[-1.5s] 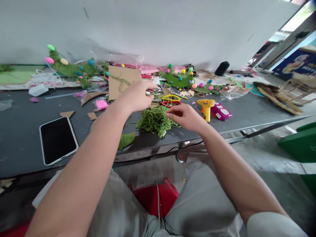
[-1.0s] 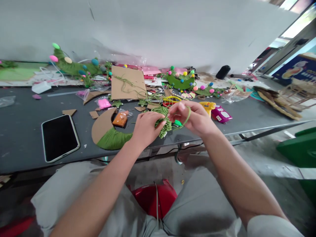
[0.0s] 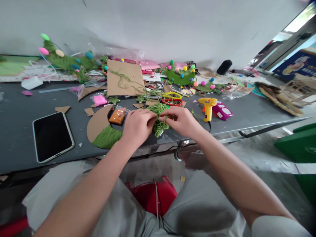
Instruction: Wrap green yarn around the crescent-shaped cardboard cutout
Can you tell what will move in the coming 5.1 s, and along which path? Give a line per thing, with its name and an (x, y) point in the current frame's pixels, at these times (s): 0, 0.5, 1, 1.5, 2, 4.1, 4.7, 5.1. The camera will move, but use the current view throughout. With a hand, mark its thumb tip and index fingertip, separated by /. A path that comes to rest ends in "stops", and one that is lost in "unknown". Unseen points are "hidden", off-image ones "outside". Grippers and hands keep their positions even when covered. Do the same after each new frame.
long green yarn strand: (173, 118) (189, 107) (221, 92) (255, 92) hidden hidden hidden (188, 111)
left hand: (155, 118)/(158, 119) (151, 118)/(154, 121) (147, 120)/(150, 125) (144, 118)/(147, 121) (155, 117)/(157, 110) (157, 118)/(159, 120) stops
right hand: (160, 120)/(159, 119) (188, 96)/(184, 104) (227, 79)/(213, 87) (248, 75)/(241, 85) (169, 119)/(169, 118) unknown

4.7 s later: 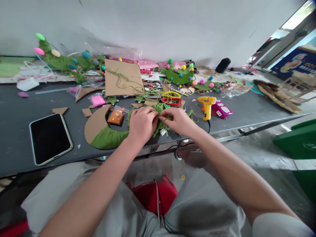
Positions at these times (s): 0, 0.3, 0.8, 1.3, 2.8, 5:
long green yarn strand: hidden (187, 111) (251, 96) (198, 116) (265, 96) hidden
right hand: (162, 118)/(161, 120) (179, 99)/(178, 106) (249, 76)/(217, 91) (180, 106)/(181, 106) (310, 62)/(274, 76) unknown

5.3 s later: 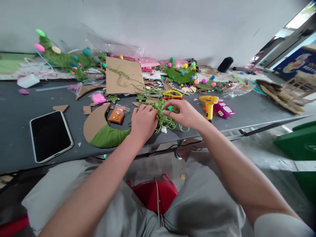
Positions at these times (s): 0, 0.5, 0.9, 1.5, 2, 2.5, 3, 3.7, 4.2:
tangled green yarn bundle: (160, 115) (160, 115) (160, 114) (159, 113) (158, 112) (154, 112) (148, 112) (153, 33) (160, 76)
long green yarn strand: (180, 124) (178, 124) (189, 110) (194, 113) (213, 112) (263, 108) (259, 109) (184, 154) (163, 178)
left hand: (155, 115)/(156, 117) (155, 115)/(157, 116) (153, 113)/(156, 112) (149, 113)/(154, 106) (150, 110)/(154, 111) (145, 109)/(150, 108) (139, 109)/(144, 104) (153, 44)/(153, 27) (166, 156)/(162, 159)
right hand: (164, 113)/(165, 113) (164, 111)/(164, 114) (180, 101)/(184, 105) (188, 101)/(191, 106) (217, 83)/(221, 96) (308, 61)/(300, 79) (251, 84)/(253, 102) (167, 160)/(178, 157) (155, 179)/(156, 179)

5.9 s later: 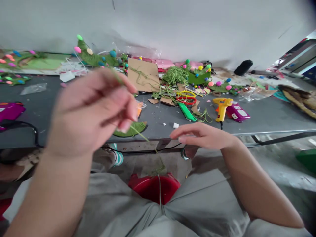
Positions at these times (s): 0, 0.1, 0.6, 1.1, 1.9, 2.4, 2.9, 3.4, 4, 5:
crescent cardboard cutout partly wrapped in yarn: (126, 130) (126, 130) (126, 130) (110, 117) (109, 99) (147, 92) (160, 105) (172, 115) (169, 112) (167, 109)
long green yarn strand: hidden (157, 145) (163, 135) (160, 138) (144, 142) (158, 141) (173, 138) (179, 117) (177, 137) (172, 116)
right hand: (182, 141)/(171, 138) (181, 132)/(168, 129) (164, 122)/(156, 130) (151, 115)/(151, 122) (139, 127)/(145, 128) (160, 122)/(166, 133) (181, 119)/(175, 116) (181, 114)/(180, 113) (180, 122)/(184, 122) (174, 116)/(176, 124)

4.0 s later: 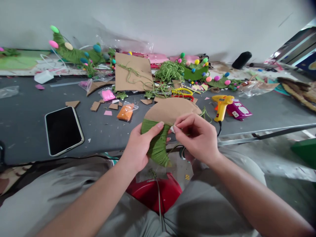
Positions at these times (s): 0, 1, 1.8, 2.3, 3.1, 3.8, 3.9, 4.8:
crescent cardboard cutout partly wrapped in yarn: (160, 119) (159, 116) (158, 116) (169, 143) (158, 130) (143, 112) (144, 111) (167, 147)
long green yarn strand: (173, 148) (166, 123) (161, 153) (162, 147) (163, 137) (160, 129) (160, 129) (153, 167)
left hand: (166, 122)/(163, 123) (162, 122)/(158, 118) (161, 121)/(157, 119) (165, 147)/(165, 137) (162, 136)/(158, 133) (147, 118)/(143, 109) (147, 117)/(143, 109) (164, 151)/(163, 133)
right hand: (176, 130)/(180, 130) (168, 123)/(172, 131) (165, 127)/(169, 133) unknown

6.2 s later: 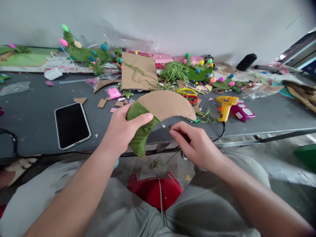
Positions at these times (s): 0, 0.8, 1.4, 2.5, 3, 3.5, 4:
crescent cardboard cutout partly wrapped in yarn: (151, 110) (171, 141) (169, 151) (160, 115) (161, 114) (173, 142) (169, 157)
long green yarn strand: (166, 128) (167, 134) (167, 138) (171, 131) (171, 130) (159, 163) (175, 142)
left hand: (153, 114)/(148, 109) (168, 148)/(168, 137) (169, 154)/(169, 149) (162, 115)/(158, 112) (162, 116)/(159, 113) (170, 141)/(171, 138) (173, 155)/(171, 152)

